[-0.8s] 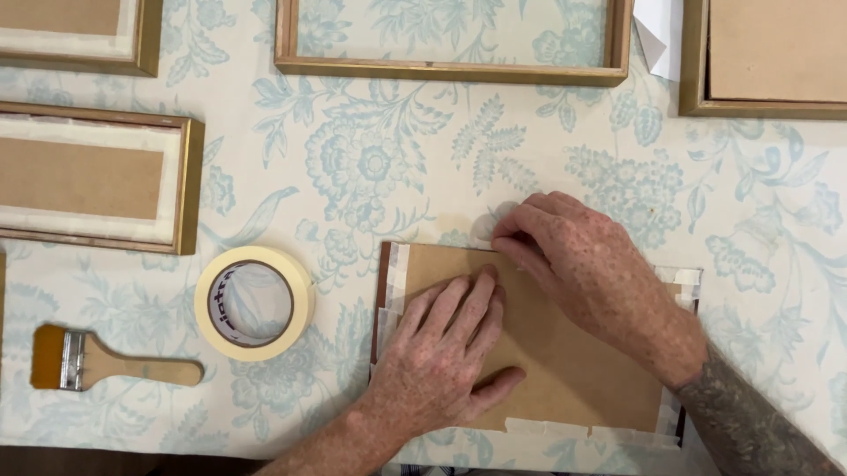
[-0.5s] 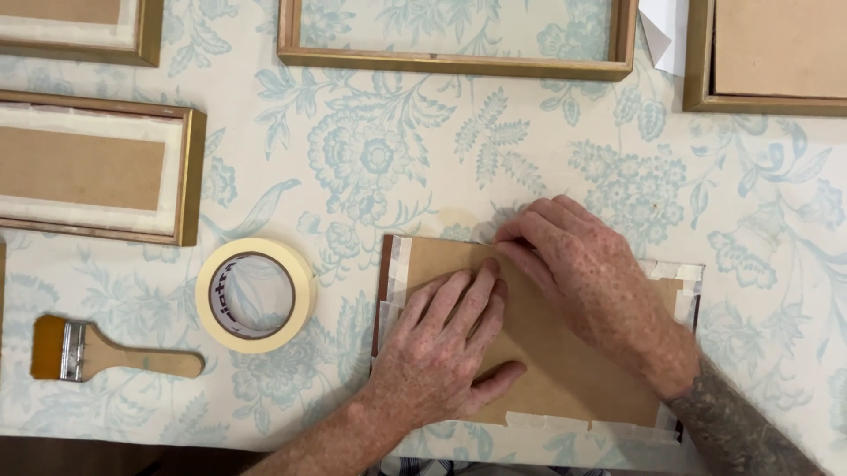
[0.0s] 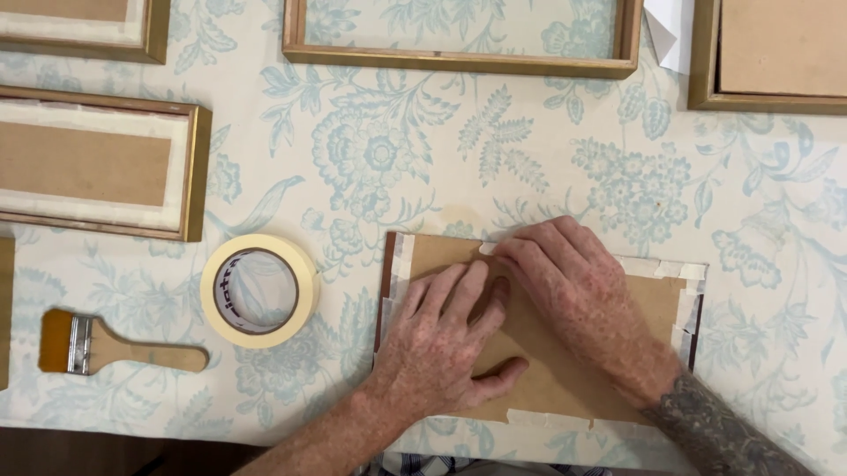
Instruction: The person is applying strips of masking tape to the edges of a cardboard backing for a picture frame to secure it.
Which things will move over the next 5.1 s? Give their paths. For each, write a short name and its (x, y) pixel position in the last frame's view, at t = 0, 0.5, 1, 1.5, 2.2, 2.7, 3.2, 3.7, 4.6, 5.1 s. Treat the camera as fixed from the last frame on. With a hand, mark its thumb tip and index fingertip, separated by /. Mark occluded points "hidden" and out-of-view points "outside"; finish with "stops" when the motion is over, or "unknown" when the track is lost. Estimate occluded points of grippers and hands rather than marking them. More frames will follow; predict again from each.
cardboard backing with maroon front: (537, 332) (537, 332) (537, 332) (537, 332) (537, 332) (537, 332) (538, 349) (625, 459) (636, 438) (645, 424)
left hand: (529, 358)/(499, 293) (529, 357)/(502, 284) (527, 360)/(498, 280) (526, 364)/(483, 275) (530, 363)/(502, 267) (452, 341)/(408, 265) (403, 334)/(360, 265) (373, 472)/(369, 436) outside/(385, 467) outside
right hand: (504, 256)/(502, 246) (510, 260)/(500, 248) (548, 277)/(536, 241) (517, 278)/(491, 253) (528, 296)/(531, 258) (645, 345)/(671, 277) (680, 397)/(703, 332) (817, 459)/(827, 447) (833, 464)/outside (834, 473)/outside

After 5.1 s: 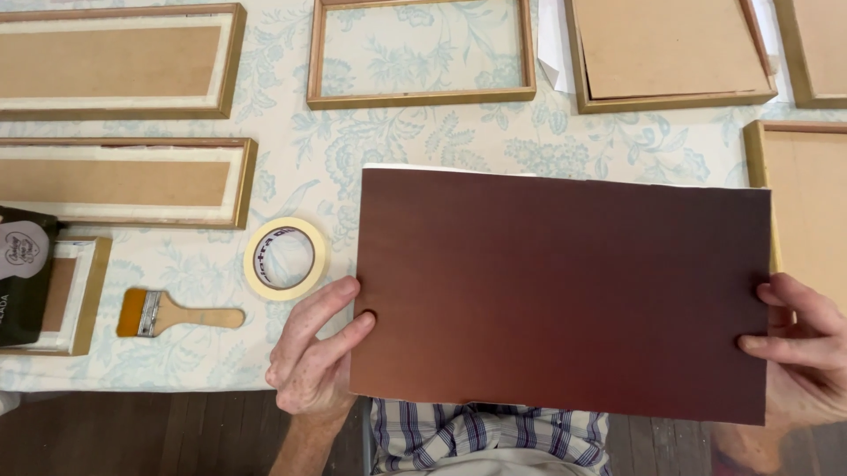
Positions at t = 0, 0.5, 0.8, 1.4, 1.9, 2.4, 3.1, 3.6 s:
cardboard backing with maroon front: (561, 294) (562, 315) (519, 281) (510, 273) stops
roll of masking tape: (286, 258) (286, 258) (286, 258) (286, 258) (320, 285) (329, 290) (346, 297) (303, 277)
short strip of masking tape: hidden hidden hidden hidden hidden (377, 280) (386, 282) (475, 325)
left hand: (365, 329)/(367, 313) (365, 332)/(343, 292) (392, 267)/(376, 233) (367, 290)/(353, 263) (337, 320)/(334, 278) (356, 297)/(372, 271) (375, 285)/(382, 289) (348, 276)/(345, 259)

